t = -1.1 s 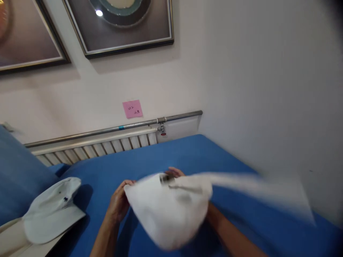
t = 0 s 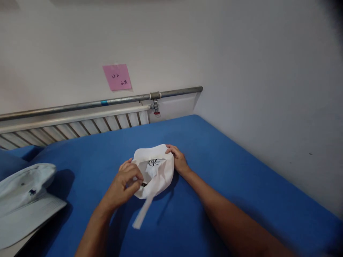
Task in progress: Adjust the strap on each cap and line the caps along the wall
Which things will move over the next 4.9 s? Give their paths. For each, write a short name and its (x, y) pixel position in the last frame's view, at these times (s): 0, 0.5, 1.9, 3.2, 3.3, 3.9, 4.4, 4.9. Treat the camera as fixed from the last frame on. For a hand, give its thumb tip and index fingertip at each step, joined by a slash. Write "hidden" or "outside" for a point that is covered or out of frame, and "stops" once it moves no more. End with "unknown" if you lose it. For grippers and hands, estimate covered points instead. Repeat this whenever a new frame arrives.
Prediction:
white cap with CK logo: (154, 170) (151, 173) (147, 180) (147, 183) stops
left hand: (140, 178)/(141, 180) (139, 184)/(139, 187) (142, 198)/(142, 198) (139, 193)/(139, 189) (138, 194)/(139, 188) (136, 191)/(137, 187) (138, 191)/(139, 187) (139, 193)/(139, 189)
right hand: (167, 155)/(166, 154) (169, 156)/(165, 152) (157, 180)/(153, 178) (149, 189)/(150, 191) (148, 189)/(149, 191) (144, 190)/(146, 190) (143, 190)/(144, 192) (146, 192)/(145, 187)

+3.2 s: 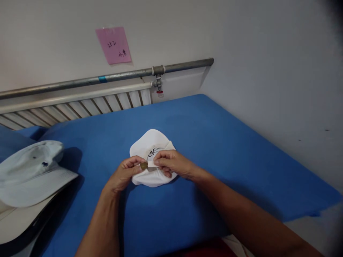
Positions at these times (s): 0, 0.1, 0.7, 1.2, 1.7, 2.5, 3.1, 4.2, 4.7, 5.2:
white cap with CK logo: (153, 157) (153, 157) (154, 158) (154, 158) (153, 159) (152, 165) (148, 167) (152, 172) stops
left hand: (145, 166)/(145, 163) (144, 166)/(145, 162) (143, 164)/(143, 162) (145, 164)/(145, 162) (145, 166)/(145, 163) (130, 172)/(132, 169) (122, 166)/(123, 160) (141, 173)/(141, 167) (128, 162)/(135, 161) (138, 172)/(141, 170)
right hand: (155, 163)/(156, 164) (153, 162)/(155, 164) (150, 163)/(152, 164) (148, 163)/(150, 165) (152, 165)/(151, 161) (164, 163)/(151, 161) (168, 150)/(162, 149) (149, 170)/(148, 168) (150, 168)/(151, 162) (151, 171)/(150, 167)

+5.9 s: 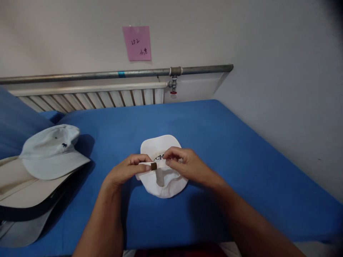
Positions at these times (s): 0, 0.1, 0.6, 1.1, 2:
white cap with CK logo: (163, 167) (162, 168) (162, 165) (163, 166) (160, 175)
left hand: (152, 167)/(151, 169) (152, 168)/(151, 170) (156, 167)/(156, 172) (159, 169)/(155, 172) (139, 163)/(141, 166)
right hand: (168, 161)/(164, 163) (165, 162)/(161, 162) (160, 168)/(160, 170) (162, 166)/(163, 169) (183, 172)/(180, 171)

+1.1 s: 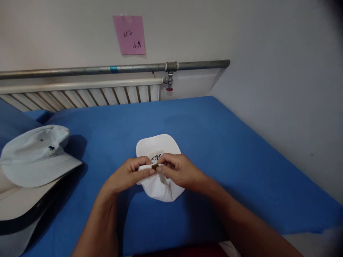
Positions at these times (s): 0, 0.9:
white cap with CK logo: (160, 167) (157, 178)
left hand: (156, 171)/(152, 174) (133, 167)/(136, 169)
right hand: (159, 168)/(160, 170) (182, 175)/(178, 173)

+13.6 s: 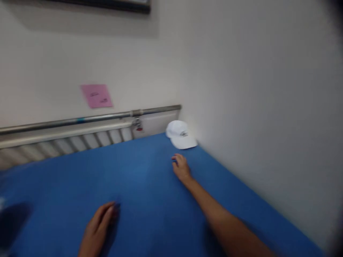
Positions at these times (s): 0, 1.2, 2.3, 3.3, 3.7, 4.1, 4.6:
pale blue cap with small dark logo: hidden outside (121, 189) (119, 203) (113, 206) (107, 213) (96, 217)
right hand: (176, 163)/(172, 160) (146, 194)/(142, 196) (159, 180)/(146, 171) (149, 198)/(146, 200) (146, 206)/(143, 208) (140, 196)/(135, 196) (115, 235)/(119, 237)

